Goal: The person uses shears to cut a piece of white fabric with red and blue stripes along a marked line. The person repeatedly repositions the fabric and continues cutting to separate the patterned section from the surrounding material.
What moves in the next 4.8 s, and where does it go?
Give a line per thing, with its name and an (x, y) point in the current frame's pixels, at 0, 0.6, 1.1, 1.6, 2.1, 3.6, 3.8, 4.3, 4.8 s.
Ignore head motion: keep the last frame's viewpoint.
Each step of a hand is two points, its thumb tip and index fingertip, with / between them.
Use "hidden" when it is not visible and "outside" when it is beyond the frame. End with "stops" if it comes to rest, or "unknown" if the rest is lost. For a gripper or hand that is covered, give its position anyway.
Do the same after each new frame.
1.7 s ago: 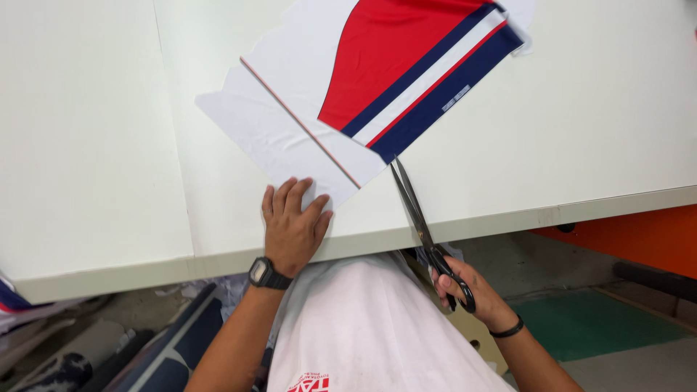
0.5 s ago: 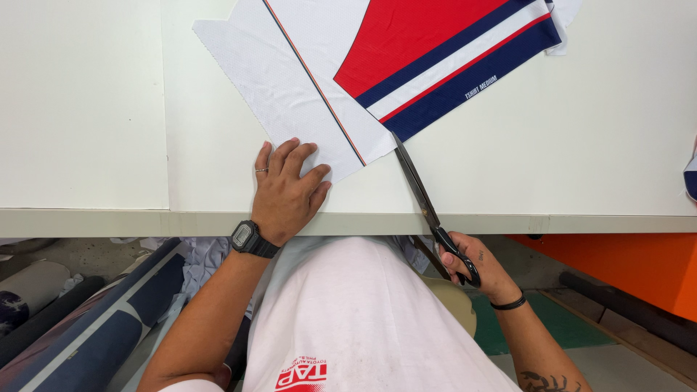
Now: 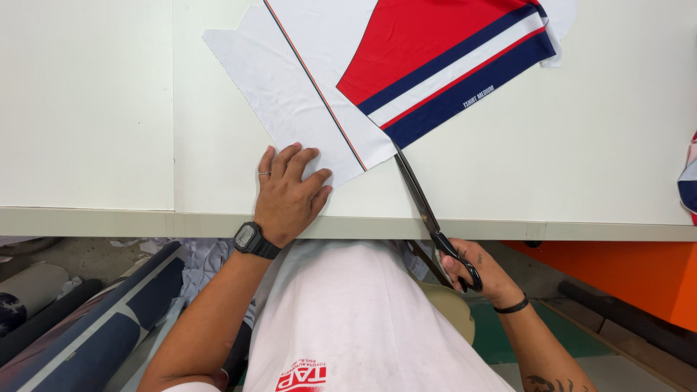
black-handled tailor's shears: (431, 223) (429, 220) (426, 218) (441, 208) (453, 197) (450, 184) (448, 183) (445, 181) (437, 172)
white fabric with red and navy striped sleeve print: (394, 63) (393, 62) (397, 63) (402, 61) (413, 61) (434, 55) (432, 56) (432, 59) (432, 63)
left hand: (327, 189)/(326, 176) (323, 191)/(323, 178) (326, 192)/(325, 180) (329, 193)/(329, 182) (354, 178)/(341, 170) (382, 173)/(365, 167) stops
right hand: (443, 257)/(444, 264) (440, 251)/(439, 260) (438, 249)/(440, 259) (461, 244)/(461, 248) (477, 234)/(482, 235) (473, 218)/(478, 219) (468, 217)/(475, 217) (464, 213)/(471, 214) (454, 200)/(462, 206)

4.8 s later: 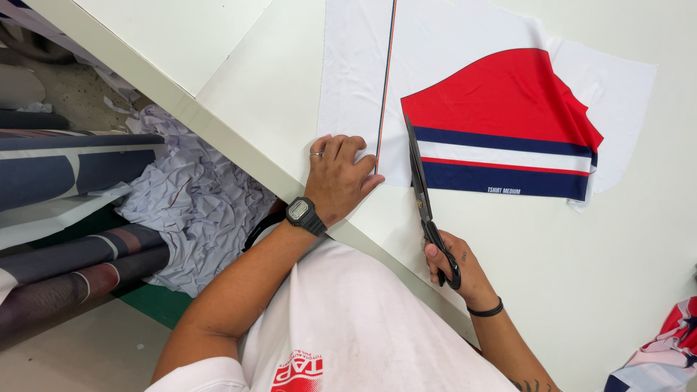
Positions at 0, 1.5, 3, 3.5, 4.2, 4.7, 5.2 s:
black-handled tailor's shears: (425, 210) (416, 194) (457, 165) (390, 254) (381, 236) (386, 230) (387, 230)
white fabric with red and navy striped sleeve print: (481, 114) (479, 118) (467, 80) (474, 71) (460, 87) stops
left hand: (380, 180)/(371, 167) (378, 178)/(370, 165) (340, 212)/(347, 189) (338, 193)/(347, 158) (343, 184)/(354, 158) stops
right hand: (427, 241)/(426, 254) (432, 232)/(423, 245) (437, 201)/(476, 192) (373, 298)/(366, 301) (369, 272)/(357, 283) (372, 263)/(363, 280) (370, 259)/(363, 278)

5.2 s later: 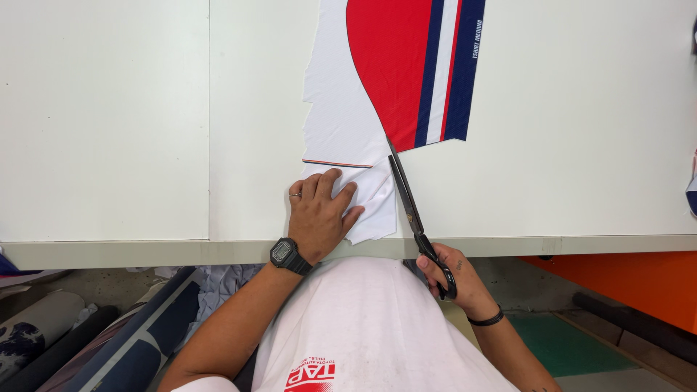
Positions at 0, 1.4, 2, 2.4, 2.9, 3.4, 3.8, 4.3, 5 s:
black-handled tailor's shears: (416, 221) (414, 204) (413, 192) (410, 182) (408, 178) (402, 165) (392, 167) (381, 162) (370, 167)
white fabric with red and navy striped sleeve print: (392, 74) (392, 71) (390, 70) (391, 68) (391, 68) (392, 62) (387, 61) (384, 60) (390, 61)
left hand: (358, 210)/(352, 187) (357, 216)/(349, 192) (358, 217)/(349, 195) (359, 219)/(350, 196) (359, 220)/(351, 196) (359, 221)/(351, 196) (358, 220)/(349, 197) (357, 221)/(349, 197) (352, 222)/(347, 203)
right hand: (418, 255)/(423, 270) (425, 231)/(429, 251) (422, 220)/(431, 237) (425, 209)/(431, 229) (416, 207)/(428, 225) (415, 191)/(421, 212) (404, 193)/(409, 215) (393, 187)/(395, 211) (374, 195)/(376, 220)

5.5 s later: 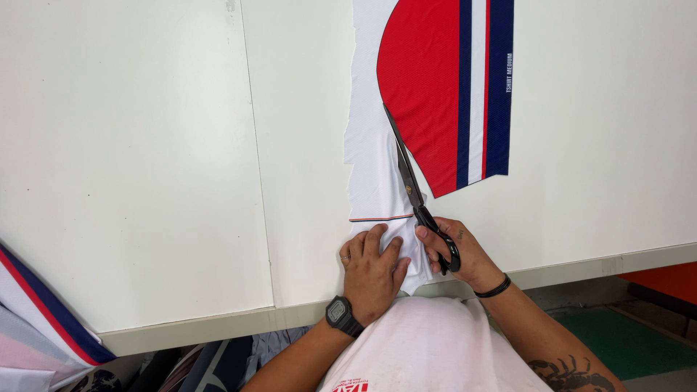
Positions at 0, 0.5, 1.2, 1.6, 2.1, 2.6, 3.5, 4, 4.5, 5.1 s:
black-handled tailor's shears: (414, 194) (414, 193) (411, 183) (405, 182) (398, 177) (391, 170) (390, 163) (420, 205) (447, 143) (514, 148)
white fabric with red and navy striped sleeve print: (423, 93) (425, 90) (423, 84) (423, 84) (420, 80) (419, 85) (422, 82) (431, 87) (419, 69) (469, 85)
left hand: (406, 263)/(399, 241) (371, 159)/(370, 142) (369, 160)/(367, 143) (371, 161)/(368, 143) (371, 161)/(367, 143) (370, 163)/(367, 144) (371, 163)/(367, 145) (366, 160)/(367, 145) (376, 231)/(370, 221) (323, 154)/(315, 128)
right hand: (420, 225)/(422, 243) (422, 224)/(426, 244) (420, 215)/(424, 236) (412, 214)/(416, 237) (398, 208)/(404, 231) (394, 199)/(398, 226) (389, 191)/(392, 218) (434, 248)/(428, 263) (448, 183)/(471, 167) (505, 192)/(533, 185)

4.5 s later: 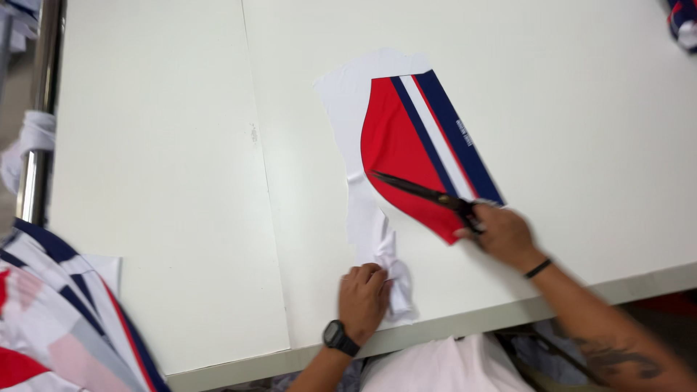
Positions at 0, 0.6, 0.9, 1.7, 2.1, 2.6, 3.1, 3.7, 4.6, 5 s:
black-handled tailor's shears: (446, 200) (513, 194) (526, 195) (477, 267) (483, 263) (484, 259) (477, 258) (467, 258) (447, 251) (440, 247)
white fabric with red and navy striped sleeve print: (403, 150) (452, 152) (456, 155) (445, 163) (444, 170) (446, 171) (443, 170) (440, 168) (428, 162) (426, 160)
left hand: (392, 282)/(386, 273) (334, 221)/(327, 204) (405, 229)/(402, 211) (413, 234)/(410, 218) stops
right hand: (454, 234)/(477, 217) (516, 235)/(546, 225) (531, 235)/(559, 218) (491, 306)/(509, 317) (494, 299)/(516, 309) (496, 294)/(520, 303) (491, 290)/(512, 303) (477, 288)/(496, 303) (457, 278)/(473, 298) (452, 274)/(466, 296)

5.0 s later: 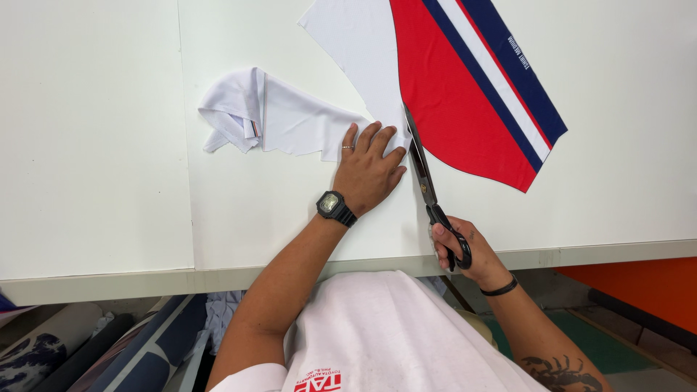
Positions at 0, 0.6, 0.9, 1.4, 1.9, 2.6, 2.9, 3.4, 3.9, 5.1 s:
black-handled tailor's shears: (427, 191) (415, 180) (415, 177) (414, 174) (410, 169) (408, 158) (403, 158) (401, 140) (402, 136) (405, 105)
white fabric with red and navy striped sleeve print: (446, 85) (443, 77) (445, 70) (445, 69) (442, 62) (441, 63) (439, 62) (436, 60) stops
left hand: (400, 170)/(399, 155) (400, 167)/(399, 149) (383, 127)/(384, 109) (378, 127)/(377, 114) (378, 125)/(376, 111) stops
right hand: (435, 222)/(437, 243) (415, 212)/(418, 232) (419, 208)/(420, 232) (417, 205)/(419, 229) (412, 199)/(414, 224) (412, 188)/(415, 214) (403, 187)/(404, 212) (406, 170)/(402, 197) (407, 165)/(405, 191) (415, 133)/(412, 160)

